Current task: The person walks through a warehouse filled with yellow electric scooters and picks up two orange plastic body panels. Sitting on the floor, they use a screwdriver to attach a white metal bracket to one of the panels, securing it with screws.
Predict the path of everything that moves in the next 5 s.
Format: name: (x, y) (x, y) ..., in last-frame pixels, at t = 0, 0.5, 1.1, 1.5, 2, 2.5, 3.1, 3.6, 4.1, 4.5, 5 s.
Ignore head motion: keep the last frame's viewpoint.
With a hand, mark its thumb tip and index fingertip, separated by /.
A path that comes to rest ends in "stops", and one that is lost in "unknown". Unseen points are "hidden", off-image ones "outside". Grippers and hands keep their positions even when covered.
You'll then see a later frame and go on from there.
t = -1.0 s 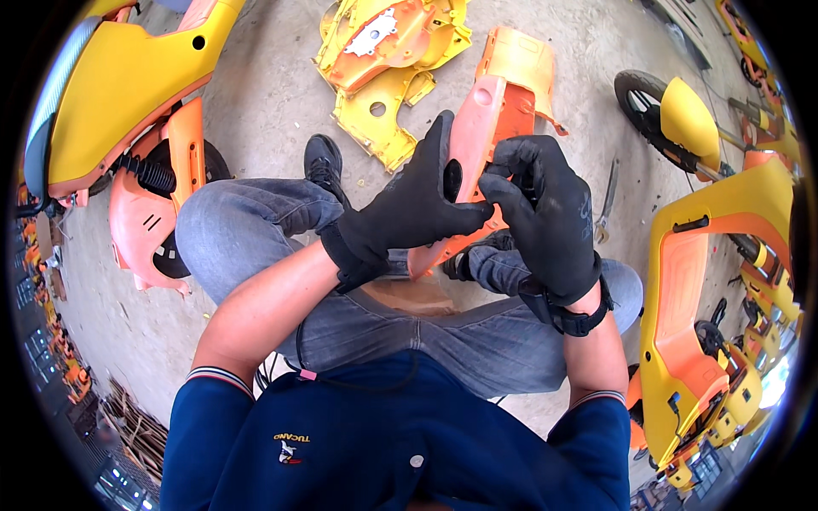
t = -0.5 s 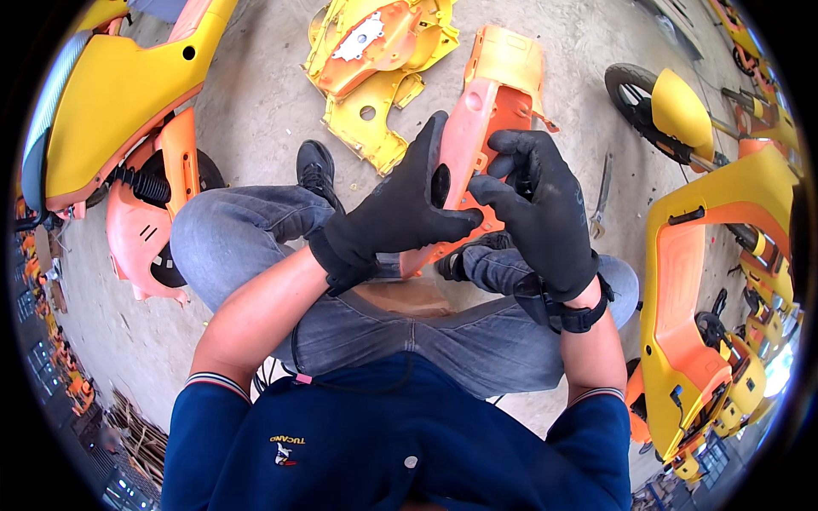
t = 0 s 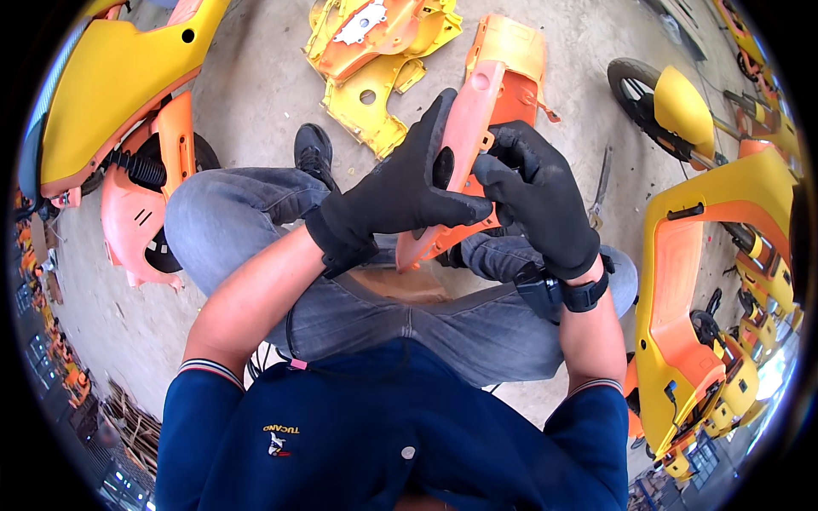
orange plastic body panel with pink edge: (467, 160) (468, 174) (463, 181) (465, 179) (471, 176) (466, 170) (456, 167) (453, 165) stops
short black screwdriver: hidden hidden hidden (500, 175) (506, 184) (527, 180) (499, 153) (492, 154) (484, 158) stops
small white metal bracket: hidden hidden hidden (465, 169) (462, 158) (451, 144) (451, 140) (450, 141) (456, 144) hidden hidden
left hand: (489, 208)/(478, 101) (487, 207)/(473, 103) (464, 213)/(460, 108) (476, 204)/(464, 102) (469, 188)/(459, 108) (467, 168)/(454, 100) (465, 165)/(443, 108) (463, 165)/(436, 109) (460, 172)/(414, 103) (461, 178)/(414, 98) (463, 180)/(415, 97)
right hand: (484, 166)/(478, 149) (488, 160)/(482, 148) (466, 180)/(461, 164) (486, 179)/(466, 154) (511, 169)/(491, 140) (525, 159)/(525, 135) (504, 164)/(507, 142) (495, 167)/(501, 145) (486, 171)/(489, 141) (476, 180)/(481, 148) (479, 174)/(483, 142)

